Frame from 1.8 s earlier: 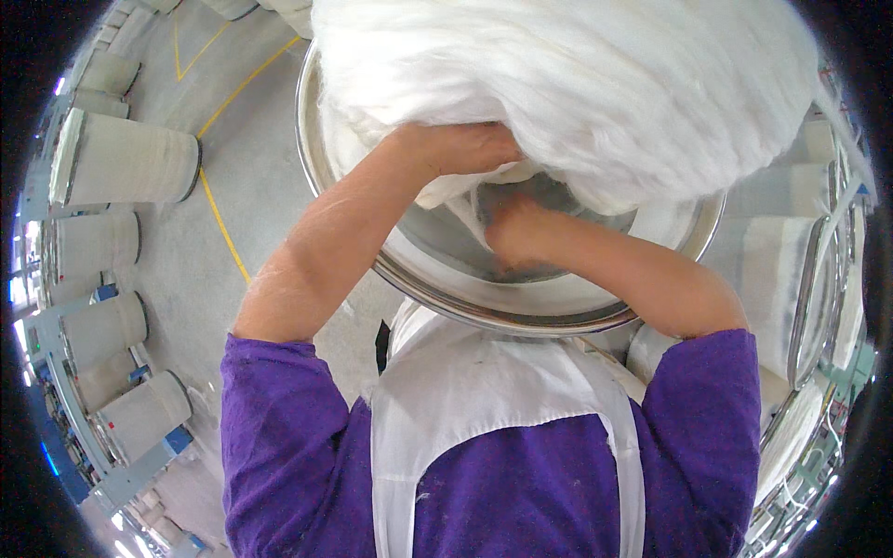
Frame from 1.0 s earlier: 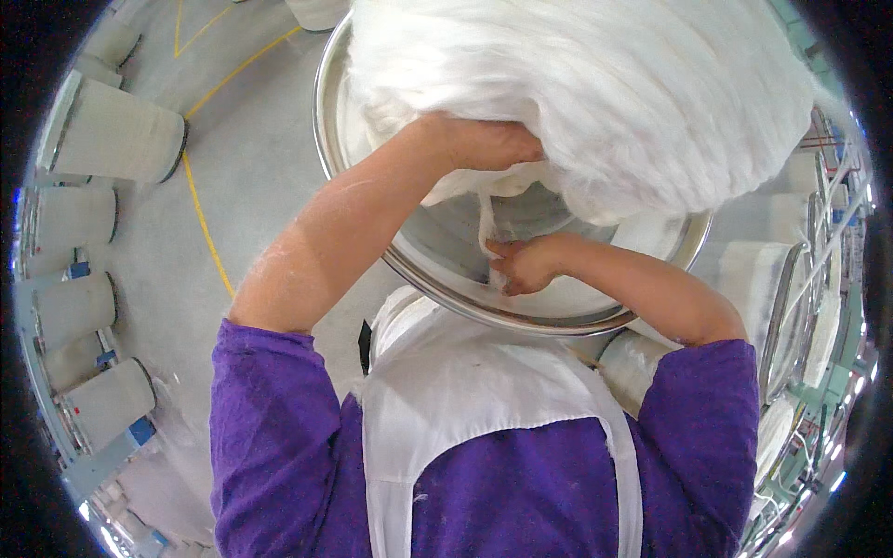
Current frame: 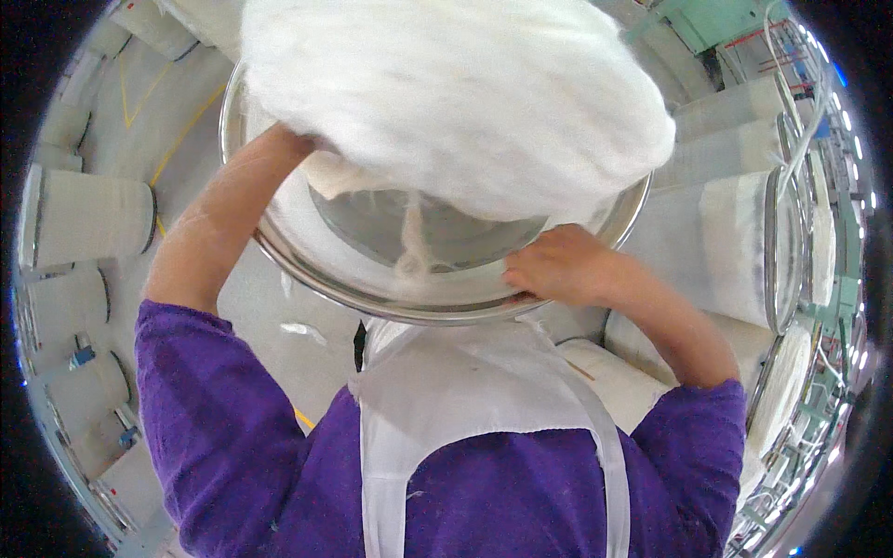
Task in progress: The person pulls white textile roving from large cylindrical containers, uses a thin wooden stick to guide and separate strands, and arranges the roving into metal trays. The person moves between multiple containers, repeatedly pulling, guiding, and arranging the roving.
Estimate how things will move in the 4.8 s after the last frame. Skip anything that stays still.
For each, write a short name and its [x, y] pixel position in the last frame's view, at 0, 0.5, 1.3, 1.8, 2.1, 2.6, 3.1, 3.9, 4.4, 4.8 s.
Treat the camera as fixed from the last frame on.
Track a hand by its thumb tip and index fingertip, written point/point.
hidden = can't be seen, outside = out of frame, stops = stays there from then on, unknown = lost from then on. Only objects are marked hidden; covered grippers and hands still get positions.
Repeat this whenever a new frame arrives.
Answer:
white roving can with metal rim: [435, 230] [422, 201] [411, 182] [411, 182] [411, 182] [387, 204] [405, 198] [439, 157] stops
coil of white roving: [453, 105] [424, 105] [447, 58] [442, 43] [455, 42] [420, 84] [459, 80] [471, 55] [434, 37] [450, 24]
left hand: [396, 119]/[417, 84] [374, 250]/[350, 244] [421, 118]/[389, 92] [428, 116]/[406, 82] [437, 110]/[410, 73] [343, 119]/[336, 80] [346, 200]/[341, 183] [500, 203]/[480, 173] [506, 104]/[468, 76] [503, 94]/[465, 88]
right hand: [516, 282]/[530, 276] [423, 227]/[426, 221] [410, 230]/[402, 223] [409, 214]/[408, 206] [533, 209]/[526, 171] [457, 307]/[483, 281] [445, 241]/[459, 230] [428, 203]/[424, 186] [444, 215]/[428, 200] [445, 216]/[443, 202]

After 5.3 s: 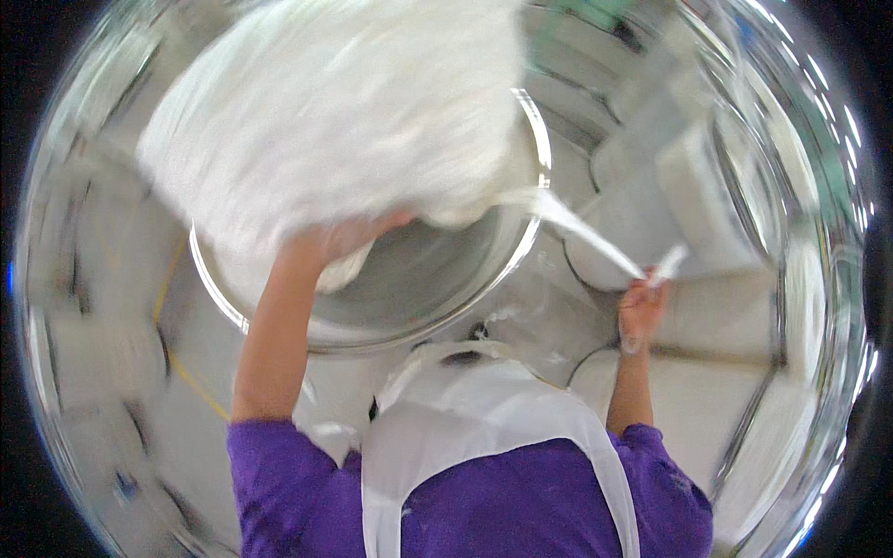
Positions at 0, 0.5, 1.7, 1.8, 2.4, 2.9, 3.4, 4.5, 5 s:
white roving can with metal rim: [391, 265] [546, 257] [651, 159] stops
coil of white roving: [342, 126] [354, 156] hidden hidden [330, 163] stops
white roving can with metal rim: [670, 216] [670, 216] [730, 196] [724, 192] [711, 192] [708, 171] [632, 155] [548, 116] [596, 100]
left hand: [412, 227]/[372, 201] [513, 350]/[524, 317] [745, 248]/[751, 240] [733, 231]/[734, 222] [708, 185]/[688, 147] [673, 136]/[667, 101] [588, 64]/[577, 45] [482, 64]/[466, 53] [608, 149]/[597, 138]
right hand: [665, 282]/[651, 267] [618, 303]/[606, 292] [773, 286]/[774, 286] [776, 275]/[777, 275] [754, 260]/[753, 261] [744, 226]/[742, 234] [747, 203]/[758, 193] [739, 227]/[733, 226] [762, 145]/[757, 142]

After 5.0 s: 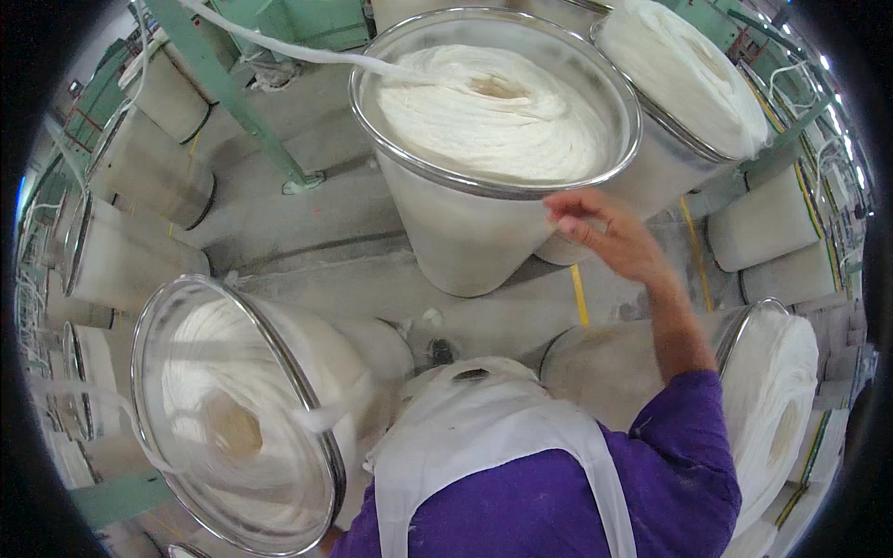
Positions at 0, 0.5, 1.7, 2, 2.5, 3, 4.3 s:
white roving can with metal rim: [258, 412] [209, 218] stops
white roving can with metal rim: [491, 146] [495, 125] [477, 133] [458, 136] [417, 172] [414, 154] [371, 113]
coil of white roving: [491, 112] [488, 119] [481, 106] [450, 121] [397, 135] [409, 92] [358, 83]
left hand: [315, 444]/[300, 435] [427, 357]/[421, 348] [391, 206]/[371, 214] [525, 222]/[503, 233] [385, 182]/[370, 195] [426, 239]/[419, 249] [356, 131]/[353, 133]
right hand: [561, 228]/[547, 210] [567, 206]/[574, 206] [543, 207]/[543, 178] [541, 184]/[545, 166] [506, 196]/[516, 194] [445, 177]/[441, 181] [448, 102]/[450, 104]

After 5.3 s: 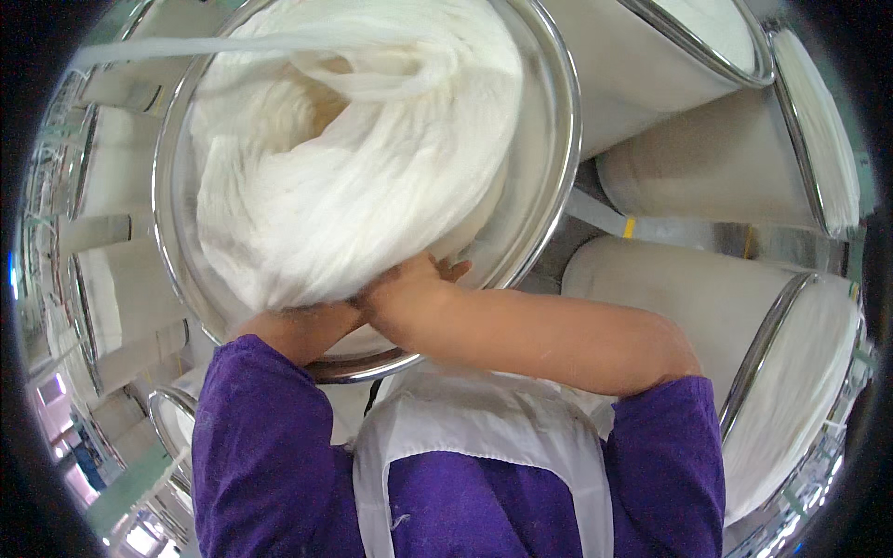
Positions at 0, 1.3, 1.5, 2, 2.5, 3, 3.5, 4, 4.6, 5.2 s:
white roving can with metal rim: [370, 181] [361, 239] stops
coil of white roving: [356, 146] [272, 159] [270, 164] [266, 141] [281, 100] [283, 94] [288, 84] [299, 99] [304, 98] [306, 102]
left hand: [457, 280]/[456, 251] [363, 245]/[387, 206] [421, 273]/[427, 257] [326, 233]/[310, 220] [292, 207]/[305, 190] [322, 219]/[320, 189] [341, 207]/[330, 170] [346, 207]/[328, 164] [348, 210]/[326, 170] [345, 211]/[324, 179]
right hand: [384, 302]/[380, 294] [415, 184]/[411, 173] [380, 205]/[408, 174] [395, 176]/[395, 151] [420, 200]/[416, 171] [404, 233]/[386, 199] [409, 197]/[400, 184] [460, 245]/[439, 216] [470, 262]/[464, 207] [461, 275]/[431, 243]

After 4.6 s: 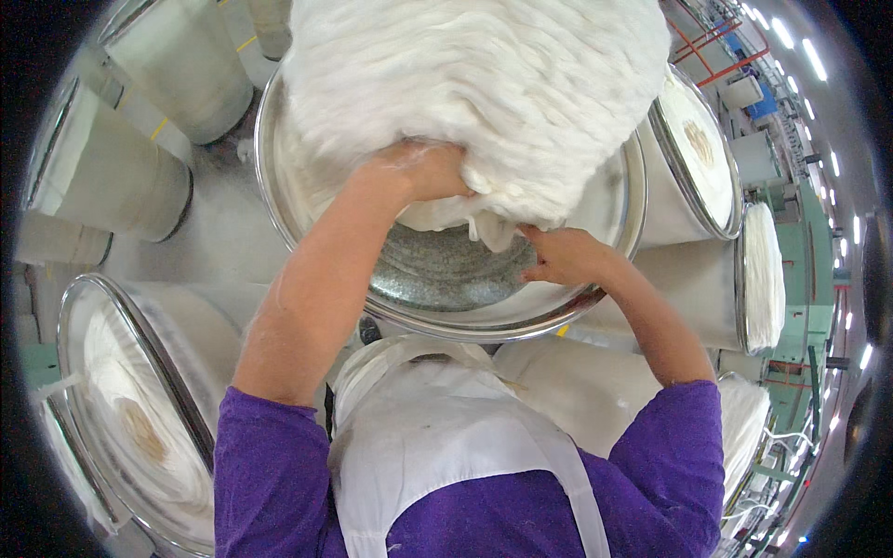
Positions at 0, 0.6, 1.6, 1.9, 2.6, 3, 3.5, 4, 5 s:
white roving can with metal rim: [453, 237] [453, 237] [443, 229] [409, 263] [441, 208] [438, 161] [438, 161] [441, 181] [420, 188]
coil of white roving: [474, 98] [474, 102] [456, 114] [470, 150] [433, 169] [445, 114] [434, 116] [406, 62] [386, 84]
left hand: [485, 200]/[455, 160] [485, 199]/[451, 166] [387, 188]/[378, 169] [348, 176]/[353, 157] [379, 349]/[359, 347] [453, 292]/[436, 287] [469, 259]/[452, 244] [443, 128]/[447, 98] [477, 197]/[469, 187]
right hand: [527, 286]/[526, 246] [497, 298]/[474, 265] [531, 349]/[539, 316] [507, 384]/[503, 365] [467, 322]/[447, 292] [456, 236]/[456, 229] [450, 250]/[449, 254] [507, 265]/[531, 268] [466, 150]/[467, 145]

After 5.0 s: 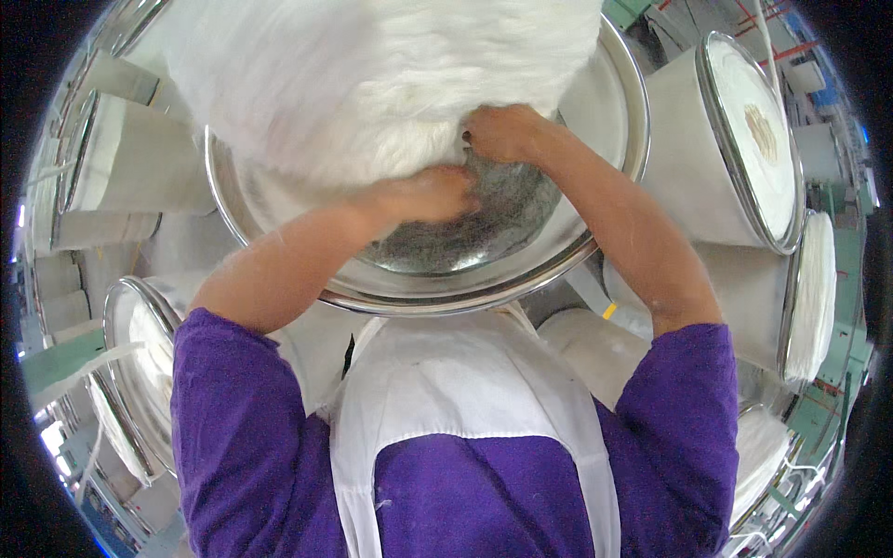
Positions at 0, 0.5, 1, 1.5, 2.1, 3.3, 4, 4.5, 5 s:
coil of white roving: [377, 77] [385, 59] [405, 47] [405, 47] [377, 51] hidden hidden hidden hidden
white roving can with metal rim: [726, 153] [726, 153] [726, 153] [726, 153] [726, 153] [726, 153] [755, 145] [727, 120] [697, 101]
coil of white roving: [756, 139] [756, 139] [756, 139] [756, 139] [756, 139] [756, 139] [756, 139] [746, 113] [718, 85]
left hand: [485, 195]/[480, 181] [429, 104]/[419, 102] [435, 115]/[431, 113] [441, 124]/[442, 121] [445, 117]/[441, 103] [678, 284]/[693, 262] [705, 99]/[687, 59] [676, 24]/[654, 7] outside
right hand: [473, 142]/[478, 134] [495, 202]/[487, 175] [495, 172]/[499, 141] [502, 178]/[494, 150] [524, 228]/[537, 210] [778, 269]/[789, 264] [761, 229]/[765, 231] [751, 205]/[741, 214] [734, 144]/[729, 140]

